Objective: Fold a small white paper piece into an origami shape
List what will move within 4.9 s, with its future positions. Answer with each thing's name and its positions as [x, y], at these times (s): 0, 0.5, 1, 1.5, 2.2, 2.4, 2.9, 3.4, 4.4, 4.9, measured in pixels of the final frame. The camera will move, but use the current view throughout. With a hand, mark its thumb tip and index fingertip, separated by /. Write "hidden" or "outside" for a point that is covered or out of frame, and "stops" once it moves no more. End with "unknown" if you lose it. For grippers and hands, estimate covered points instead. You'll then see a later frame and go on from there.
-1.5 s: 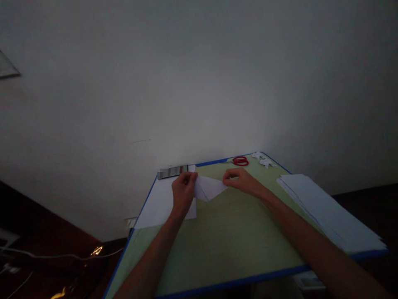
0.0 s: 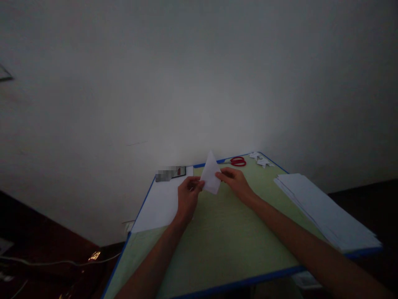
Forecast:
folded white paper: [211, 175] [220, 178] [205, 169] [200, 171] [198, 171] [199, 170] [204, 169] [201, 171] [209, 175] [206, 175]
left hand: [205, 181]/[202, 180] [212, 185]/[210, 187] [204, 178]/[198, 180] [211, 183]/[209, 188] [207, 179]/[208, 185] [204, 177]/[206, 183] [187, 172]/[187, 177] [190, 173]/[193, 179] [211, 183]/[196, 169] [199, 177]/[201, 178]
right hand: [216, 174]/[215, 174] [214, 180]/[215, 179] [217, 170]/[215, 165] [212, 180]/[214, 177] [211, 183]/[212, 182] [212, 181]/[213, 180] [216, 180]/[218, 178] [212, 184]/[214, 183] [212, 180]/[215, 178] [212, 182]/[213, 177]

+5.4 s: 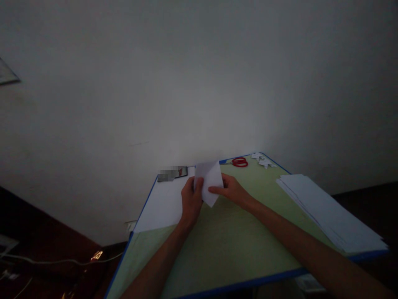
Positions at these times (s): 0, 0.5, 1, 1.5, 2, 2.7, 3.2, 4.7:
folded white paper: [210, 181] [215, 188] [214, 190] [212, 188] [208, 188] [207, 180] [210, 181] [216, 187]
left hand: [202, 179]/[202, 181] [209, 182]/[209, 185] [209, 183]/[205, 195] [208, 182]/[205, 194] [200, 178]/[201, 189] [210, 181]/[207, 181] [207, 180]/[206, 180] [211, 182]/[211, 188]
right hand: [209, 190]/[209, 180] [213, 180]/[213, 175] [213, 179]/[218, 185] [213, 180]/[213, 181] [209, 197]/[204, 172] [210, 193]/[207, 170] [215, 182]/[214, 166] [214, 180]/[218, 171]

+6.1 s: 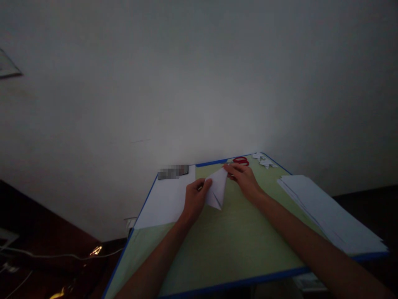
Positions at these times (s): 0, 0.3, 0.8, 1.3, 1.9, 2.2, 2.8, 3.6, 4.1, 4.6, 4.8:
folded white paper: [216, 189] [216, 189] [215, 188] [216, 189] [213, 186] [209, 184] [204, 178] [204, 177] [208, 176] [213, 183] [213, 183]
left hand: [212, 180]/[212, 187] [211, 180]/[211, 188] [210, 180]/[210, 187] [212, 181]/[211, 190] [207, 179]/[209, 186] [203, 177]/[204, 186] [196, 175]/[198, 181] [196, 174]/[198, 180] [200, 174]/[199, 173] [206, 178]/[206, 178] [207, 178]/[206, 177]
right hand: [224, 166]/[223, 170] [224, 166]/[223, 171] [223, 168]/[223, 175] [225, 167]/[224, 168] [214, 177]/[217, 182] [211, 181]/[213, 185] [206, 189]/[211, 192] [207, 192]/[209, 190] [210, 188]/[212, 187] [214, 178]/[214, 176] [215, 179]/[214, 176]

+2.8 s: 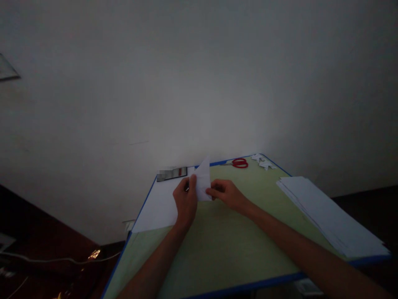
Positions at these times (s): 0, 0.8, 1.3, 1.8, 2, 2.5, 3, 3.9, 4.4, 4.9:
folded white paper: [203, 180] [203, 179] [207, 178] [212, 185] [212, 185] [212, 186] [211, 186] [215, 190] stops
left hand: [194, 176]/[197, 183] [195, 176]/[197, 182] [198, 176]/[198, 175] [205, 179]/[205, 180] [205, 180]/[205, 179] [206, 179]/[205, 178] [206, 179]/[205, 179] [207, 181]/[207, 181] stops
right hand: [205, 191]/[210, 194] [205, 194]/[207, 192] [208, 190]/[211, 189] [213, 180]/[213, 178] [213, 180]/[212, 178] [213, 181]/[213, 179] [213, 182]/[213, 179] [222, 172]/[221, 171] [225, 182]/[222, 168] [228, 173]/[221, 168]

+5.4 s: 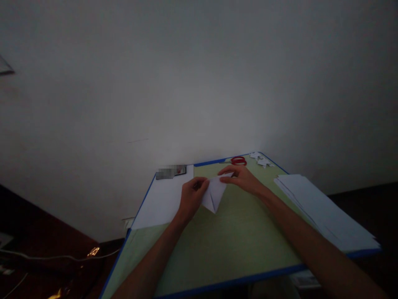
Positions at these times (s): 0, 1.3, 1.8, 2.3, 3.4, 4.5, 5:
folded white paper: [215, 191] [210, 184] [209, 183] [209, 180] [209, 189] [211, 192] [211, 194]
left hand: [209, 181]/[209, 182] [202, 178]/[202, 179] [200, 177]/[200, 179] [201, 177]/[200, 179] [209, 182]/[207, 181] [211, 183]/[209, 182] [211, 184]/[209, 183]
right hand: [220, 179]/[219, 176] [215, 173]/[217, 180] [213, 177]/[218, 181] [213, 175]/[213, 172] [210, 181]/[209, 181] [213, 183]/[214, 184] [214, 183]/[214, 185]

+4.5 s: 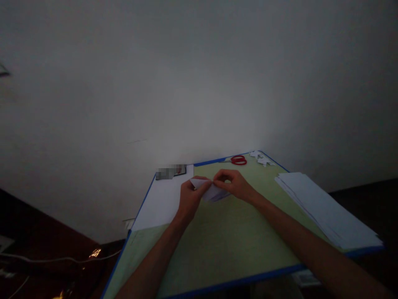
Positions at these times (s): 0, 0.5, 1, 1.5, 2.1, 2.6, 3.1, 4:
folded white paper: [211, 192] [212, 193] [206, 184] [211, 183] [216, 204] [218, 203] [226, 186] [215, 170]
left hand: [211, 183]/[209, 182] [211, 184]/[209, 183] [201, 177]/[199, 178] [202, 176]/[200, 176] [212, 187]/[212, 190] [211, 191]/[211, 194] [211, 193]/[210, 197] [207, 178]/[209, 179]
right hand: [213, 183]/[214, 184] [214, 183]/[214, 185] [224, 177]/[225, 179] [219, 176]/[220, 176] [215, 182]/[221, 185] [215, 181]/[219, 185] [226, 168]/[229, 171] [227, 160]/[227, 164]

